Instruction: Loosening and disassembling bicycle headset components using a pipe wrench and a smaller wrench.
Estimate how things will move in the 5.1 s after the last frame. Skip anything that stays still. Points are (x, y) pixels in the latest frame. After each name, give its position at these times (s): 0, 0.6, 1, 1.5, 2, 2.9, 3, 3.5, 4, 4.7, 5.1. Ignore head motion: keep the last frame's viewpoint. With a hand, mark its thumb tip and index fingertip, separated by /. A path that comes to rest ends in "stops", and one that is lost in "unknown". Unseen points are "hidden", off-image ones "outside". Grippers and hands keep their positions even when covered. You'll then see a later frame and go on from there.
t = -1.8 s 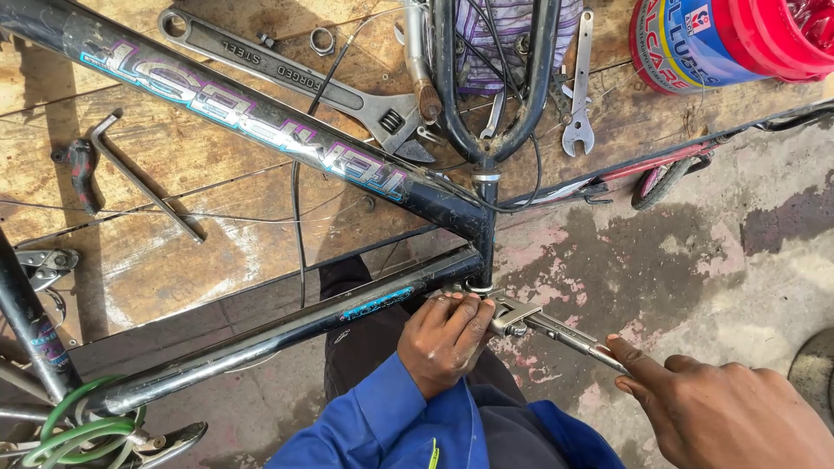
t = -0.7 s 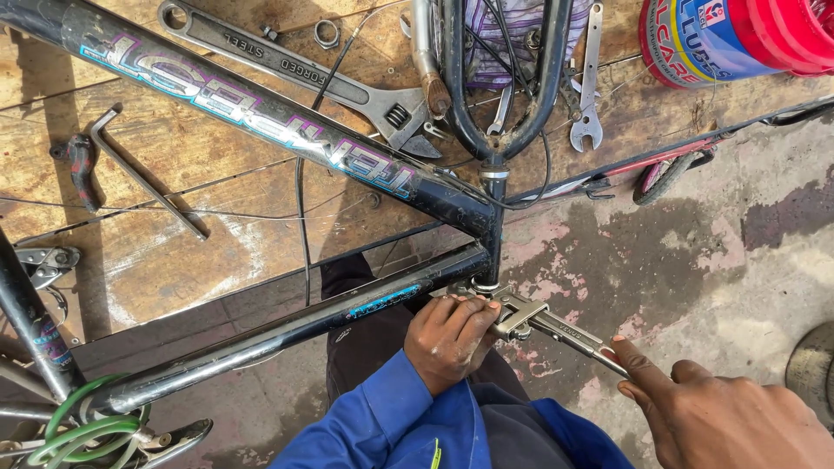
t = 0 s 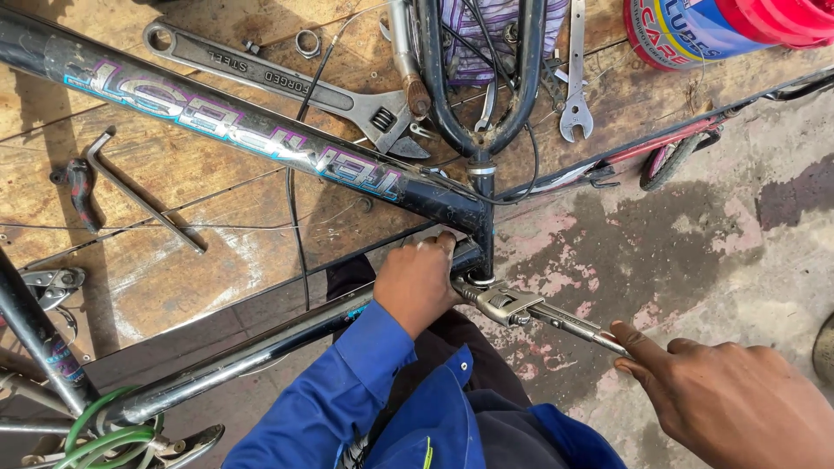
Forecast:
steel pipe wrench with red handle: (582, 330) (578, 321) (579, 311) (581, 327) (576, 334) (578, 331) (576, 333) (572, 332) (572, 326) stops
left hand: (436, 281)/(442, 252) (449, 290)/(436, 267) (469, 304)/(435, 253) (474, 326)/(448, 243) (468, 313)/(448, 240) (470, 305)/(461, 228) (466, 306)/(459, 229) (464, 304)/(459, 230) (464, 305)/(460, 232) (462, 312)/(454, 228) (445, 292)/(440, 248)
right hand: (626, 376)/(623, 325) (630, 370)/(624, 312) (641, 345)/(620, 296) (674, 375)/(618, 313) (651, 396)/(612, 328) (662, 391)/(618, 322) (655, 395)/(616, 324) (651, 386)/(615, 326) (654, 382)/(617, 322) (654, 361)/(615, 301) (659, 368)/(616, 309)

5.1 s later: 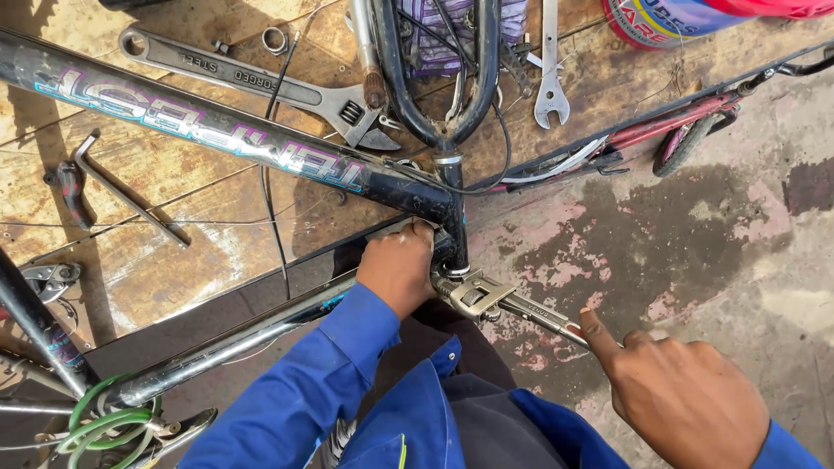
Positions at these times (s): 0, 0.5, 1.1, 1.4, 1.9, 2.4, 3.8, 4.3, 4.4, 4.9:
left hand: (425, 287)/(417, 243) (413, 276)/(414, 265) (411, 266)/(415, 259) (411, 263)/(414, 257) (427, 294)/(414, 248) (440, 309)/(419, 244) (415, 281)/(418, 254) (409, 273)/(417, 255) (434, 306)/(417, 258) (421, 282)/(420, 243)
right hand: (624, 362)/(585, 304) (621, 367)/(585, 316) (621, 362)/(585, 312) (620, 363)/(585, 312) (616, 362)/(580, 310) (624, 377)/(578, 315) (614, 356)/(583, 311) (609, 355)/(586, 307) (618, 355)/(584, 307) (623, 361)/(582, 303)

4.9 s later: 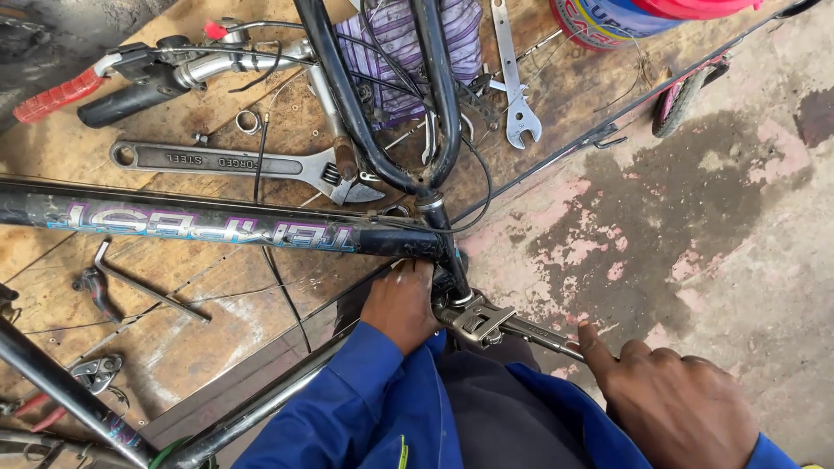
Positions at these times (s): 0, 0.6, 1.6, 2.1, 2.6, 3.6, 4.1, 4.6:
steel pipe wrench with red handle: (549, 340) (554, 339) (566, 326) (586, 334) (527, 410) (578, 397) (563, 383) (530, 398)
left hand: (433, 311)/(425, 273) (478, 320)/(489, 288) (480, 298)/(483, 290) (464, 320)/(483, 290) (448, 301)/(476, 285) (453, 320)/(486, 281) (430, 341)/(435, 326) (452, 296)/(469, 295)
right hand: (633, 368)/(586, 314) (634, 372)/(593, 310) (609, 362)/(588, 320) (701, 333)/(640, 345) (574, 460)/(559, 455) (683, 419)/(611, 439) (685, 403)/(618, 422) (623, 436)/(559, 463)

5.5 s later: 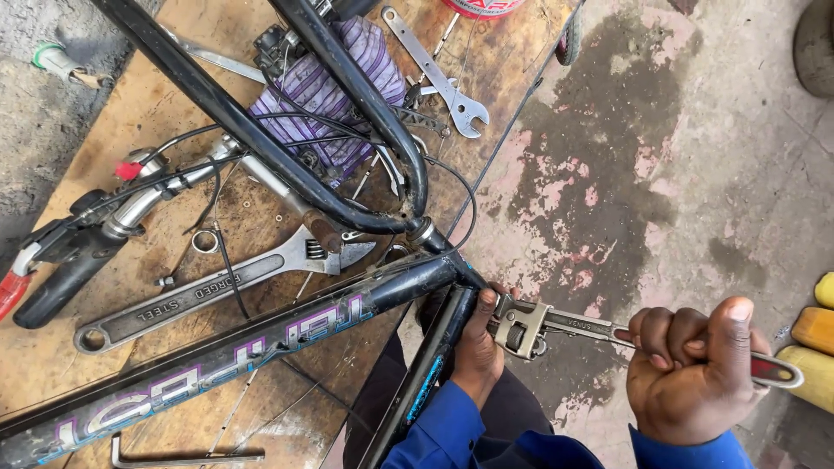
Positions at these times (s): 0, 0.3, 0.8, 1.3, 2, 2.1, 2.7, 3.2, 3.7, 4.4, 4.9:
steel pipe wrench with red handle: (619, 335) (622, 314) (621, 283) (624, 371) (630, 392) (633, 384) (640, 374) (638, 371) (627, 383) (619, 386) (636, 374)
left hand: (489, 292)/(502, 292) (491, 291)/(502, 289) (489, 288)/(502, 287) (495, 296)/(495, 280) (479, 322)/(501, 285) (477, 322)/(497, 285) (481, 316)/(502, 292) (476, 322)/(501, 281) (475, 321)/(503, 288) (472, 316)/(505, 284) (480, 310)/(497, 289)
right hand: (740, 305)/(698, 355) (734, 269)/(702, 325) (717, 216)/(699, 279) (722, 396)/(690, 435) (777, 415)/(714, 466) (782, 383)/(716, 449) (804, 364)/(730, 425) (802, 364)/(731, 424) (787, 393)/(717, 450) (786, 419)/(703, 462) (800, 376)/(724, 432)

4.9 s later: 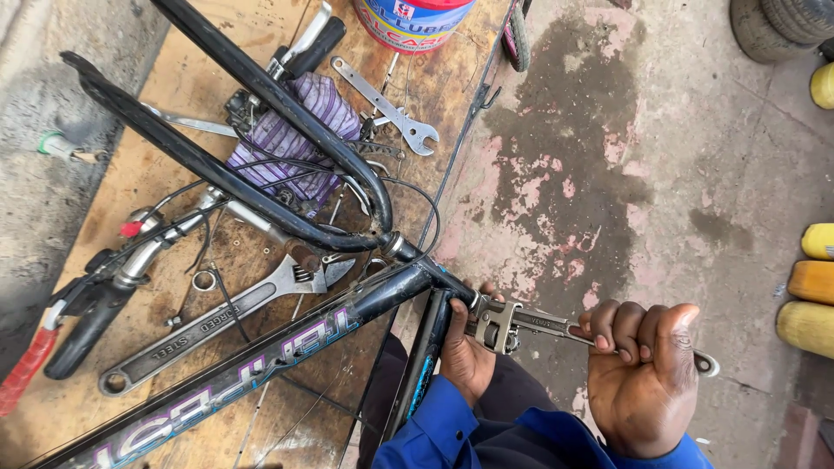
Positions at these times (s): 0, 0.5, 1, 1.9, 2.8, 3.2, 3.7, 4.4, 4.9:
steel pipe wrench with red handle: (575, 332) (576, 341) (576, 358) (572, 374) (567, 374) (566, 377) (575, 365) (564, 377) (563, 373)
left hand: (454, 305)/(470, 285) (484, 334)/(483, 350) (475, 332)/(486, 319) (478, 333)/(485, 347) (474, 328)/(483, 346) (459, 321)/(490, 316) (454, 310)/(470, 293) (456, 309)/(465, 289) (452, 311)/(464, 289)
right hand: (690, 308)/(647, 366) (696, 321)/(643, 370) (668, 348)/(611, 380) (583, 373)/(585, 418) (587, 354)/(557, 385) (582, 356)/(552, 383) (598, 331)/(581, 385) (607, 352)/(582, 401) (612, 343)/(574, 381)

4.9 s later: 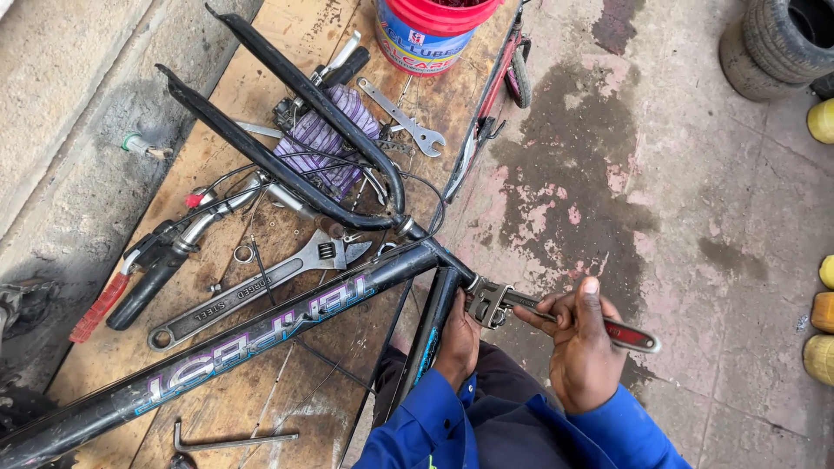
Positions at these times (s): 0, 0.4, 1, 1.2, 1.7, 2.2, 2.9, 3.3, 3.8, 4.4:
steel pipe wrench with red handle: (551, 314) (560, 316) (556, 332) (556, 337) (554, 337) (553, 334) (549, 332) (550, 323) (555, 328) (554, 341)
left hand: (459, 291)/(470, 277) (462, 292)/(465, 286) (460, 291)/(469, 276) (459, 292)/(461, 286) (462, 294)/(473, 275) (463, 296)/(468, 277) (457, 300)/(464, 292) (459, 300)/(466, 294) (458, 301)/(475, 301) (487, 316)/(503, 320)
right hand: (591, 284)/(562, 321) (602, 293)/(565, 314) (604, 337)/(578, 362) (607, 349)/(589, 382) (618, 342)/(596, 379) (620, 326)/(594, 364) (607, 332)/(586, 379) (615, 316)/(591, 356) (631, 314)/(605, 350) (611, 333)/(574, 358)

